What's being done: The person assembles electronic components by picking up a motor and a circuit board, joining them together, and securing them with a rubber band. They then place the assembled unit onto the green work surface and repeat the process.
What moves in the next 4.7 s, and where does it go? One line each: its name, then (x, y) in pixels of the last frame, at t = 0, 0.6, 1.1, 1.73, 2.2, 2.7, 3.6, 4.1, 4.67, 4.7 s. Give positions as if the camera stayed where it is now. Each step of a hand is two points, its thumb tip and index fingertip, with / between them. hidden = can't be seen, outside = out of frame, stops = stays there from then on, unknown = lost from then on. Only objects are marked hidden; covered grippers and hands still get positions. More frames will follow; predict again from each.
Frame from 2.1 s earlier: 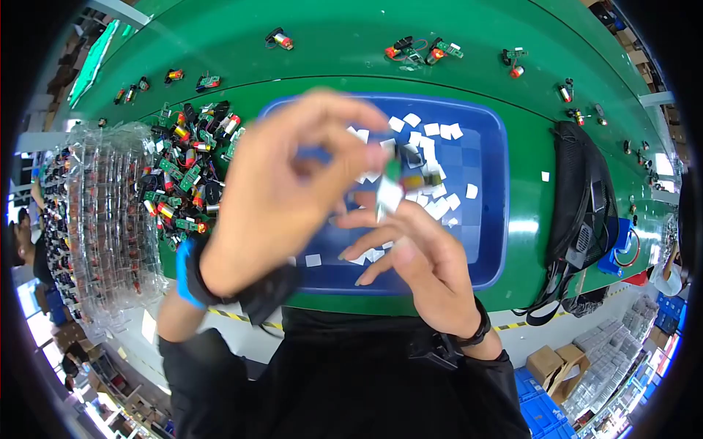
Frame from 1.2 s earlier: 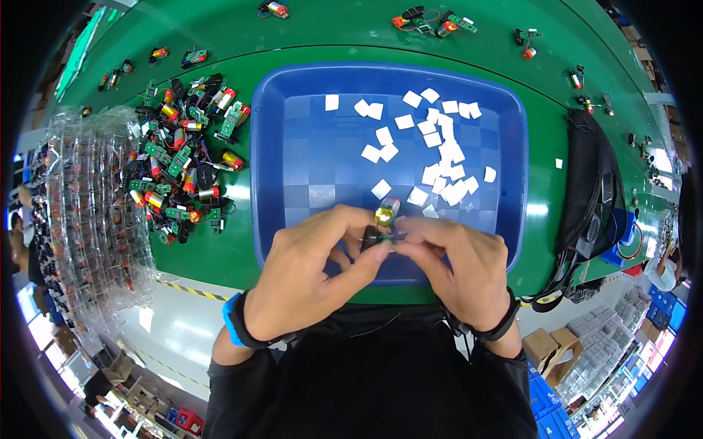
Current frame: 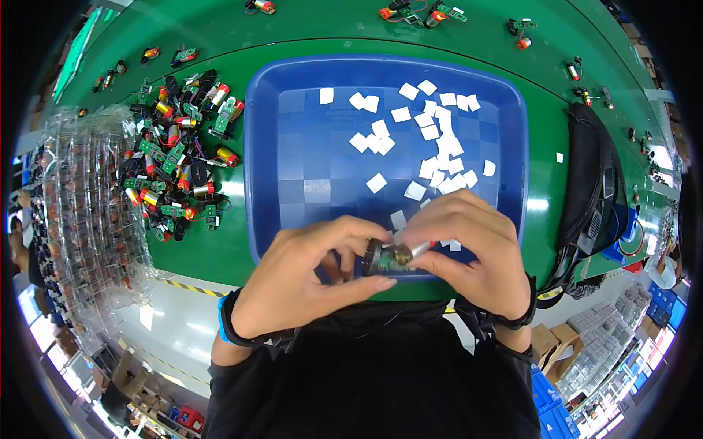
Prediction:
motor and circuit board assembly: (390, 257) (387, 261) (394, 247) (383, 242) (396, 264) (401, 254) (388, 245) (390, 252) (397, 254) (395, 256)
left hand: (378, 278)/(376, 241) (379, 282)/(385, 232) (391, 259)/(409, 211) (400, 272)/(410, 223) (395, 278)/(397, 229) (390, 274)/(393, 231) (377, 271)/(367, 223) (380, 275)/(384, 236) (389, 273)/(389, 241) (388, 273)/(388, 240)
right hand: (416, 263)/(412, 234) (417, 285)/(423, 281) (427, 267)/(434, 266) (425, 248)/(434, 245) (421, 261)/(430, 235) (417, 247)/(433, 231) (383, 269)/(395, 248) (397, 266)/(407, 245) (406, 263)/(404, 239) (407, 263)/(405, 238)

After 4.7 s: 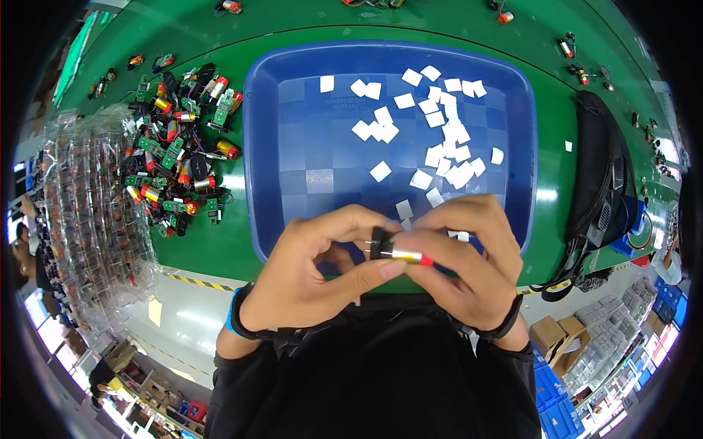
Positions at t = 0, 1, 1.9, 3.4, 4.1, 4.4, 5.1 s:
motor and circuit board assembly: (398, 249) (483, 235) (446, 235) outside stops
motor and circuit board assembly: outside outside outside (412, 162) (388, 185) (402, 207) (415, 235)
left hand: (393, 265)/(393, 231) (419, 215)/(422, 213) (422, 253)/(418, 228) (397, 217)/(401, 181) (369, 177)/(368, 162) (383, 204)/(387, 190) (387, 241)/(395, 197)
right hand: (413, 254)/(410, 228) (414, 244)/(434, 206) (420, 264)/(419, 219) (433, 176)/(425, 190) (437, 197)/(451, 188) (453, 168)/(451, 120) (425, 269)/(430, 240)

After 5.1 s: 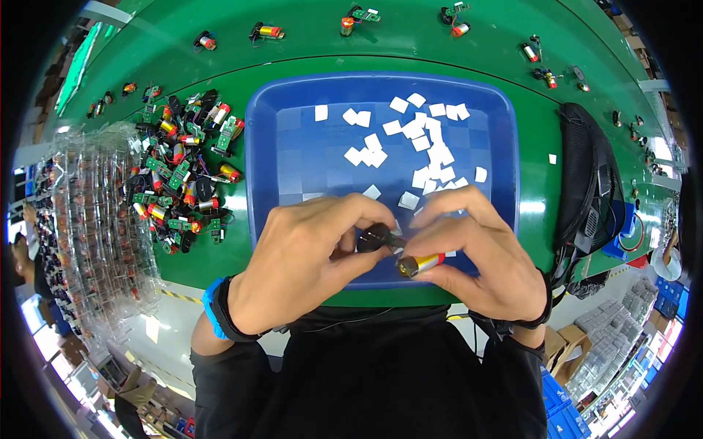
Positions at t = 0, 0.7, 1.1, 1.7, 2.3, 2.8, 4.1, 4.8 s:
motor and circuit board assembly: (400, 249) (400, 233) (398, 232) (382, 228) (395, 236) (385, 211) (266, 36) (266, 36)
motor and circuit board assembly: (355, 21) (355, 21) (355, 21) (355, 21) (355, 21) (355, 21) (438, 193) (392, 225)
left hand: (377, 256)/(383, 217) (386, 231)/(407, 194) (399, 256)/(414, 215) (370, 250)/(373, 197) (385, 260)/(383, 208) (385, 220)/(388, 204) (387, 222)/(384, 209) (389, 257)/(403, 225)
right hand: (411, 280)/(415, 254) (421, 256)/(427, 252) (423, 241)/(433, 235) (393, 272)/(411, 241) (412, 244)/(405, 223) (409, 255)/(413, 225) (434, 228)/(447, 189) (438, 244)/(422, 232)

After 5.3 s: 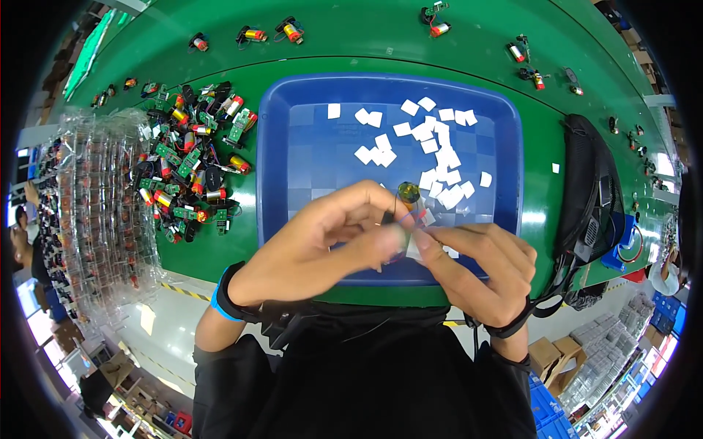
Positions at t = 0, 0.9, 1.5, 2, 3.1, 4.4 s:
motor and circuit board assembly: (406, 216) (397, 231) (414, 245) (401, 244) (386, 222) (340, 27)
left hand: (392, 248)/(409, 217) (378, 230)/(378, 226) (387, 251)/(394, 225) (387, 257)/(397, 216) (379, 237)/(379, 189) (337, 25)/(325, 31)
right hand: (430, 251)/(421, 242) (447, 194)/(442, 157) (418, 252)/(425, 216) (413, 265)/(418, 254) (411, 268)/(440, 225) (459, 221)/(459, 184)

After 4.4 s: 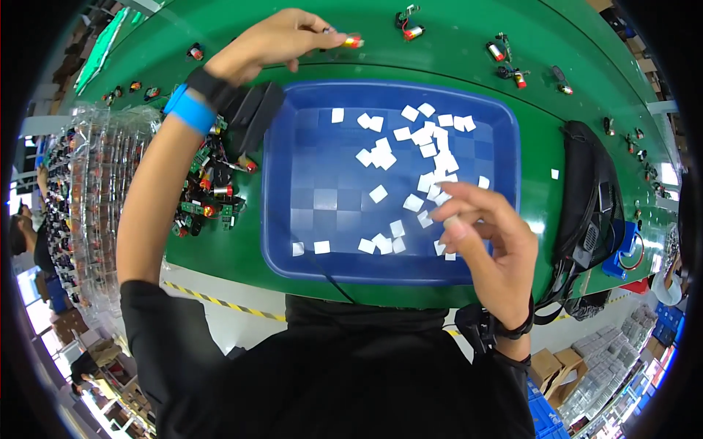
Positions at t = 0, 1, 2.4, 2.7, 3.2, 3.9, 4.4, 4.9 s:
motor and circuit board assembly: (344, 40) (306, 47) stops
motor and circuit board assembly: (410, 25) (412, 194) (385, 243) (389, 246) (394, 241) (393, 247) stops
left hand: (340, 38)/(330, 42) (397, 235)/(396, 202) (376, 238)/(381, 230) (383, 239)/(381, 222) (380, 276)/(389, 231) (382, 270)/(382, 209) (379, 259)/(385, 218) (386, 287)/(395, 240)
right hand: (449, 221)/(449, 186) (429, 228)/(434, 211) (408, 254)/(399, 218) (407, 260)/(400, 218) (421, 252)/(412, 219) (417, 268)/(406, 224) (410, 275)/(402, 235) (420, 280)/(413, 244)

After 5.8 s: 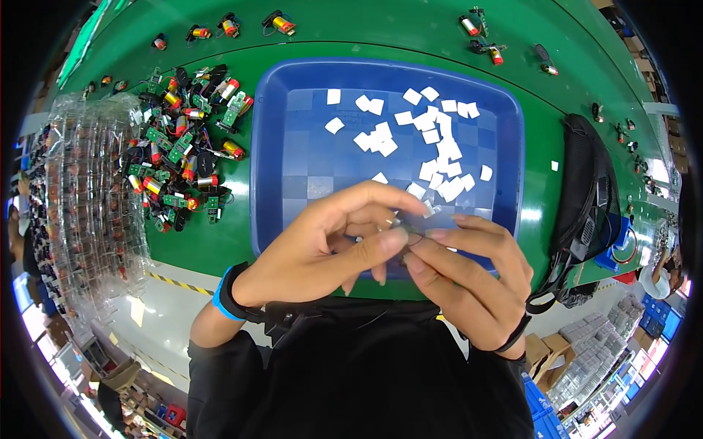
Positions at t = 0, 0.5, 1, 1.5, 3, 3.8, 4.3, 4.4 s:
motor and circuit board assembly: (404, 236) (415, 229) (408, 222) (383, 231) (426, 154) (329, 5) stops
motor and circuit board assembly: (488, 52) (488, 52) (488, 52) (488, 52) (488, 52) (423, 61) (388, 78) (388, 80)
left hand: (401, 255)/(416, 214) (394, 249)/(419, 210) (390, 245)/(399, 204) (380, 246)/(375, 199) (442, 152)/(416, 150) (434, 61)/(430, 81) (394, 101)/(392, 74) (384, 100)/(381, 82)
right hand: (418, 270)/(420, 258) (429, 247)/(437, 237) (421, 239)/(439, 231) (397, 253)/(413, 225) (447, 183)/(457, 142) (466, 95)/(459, 80) (424, 110)/(428, 89) (420, 107)/(425, 87)

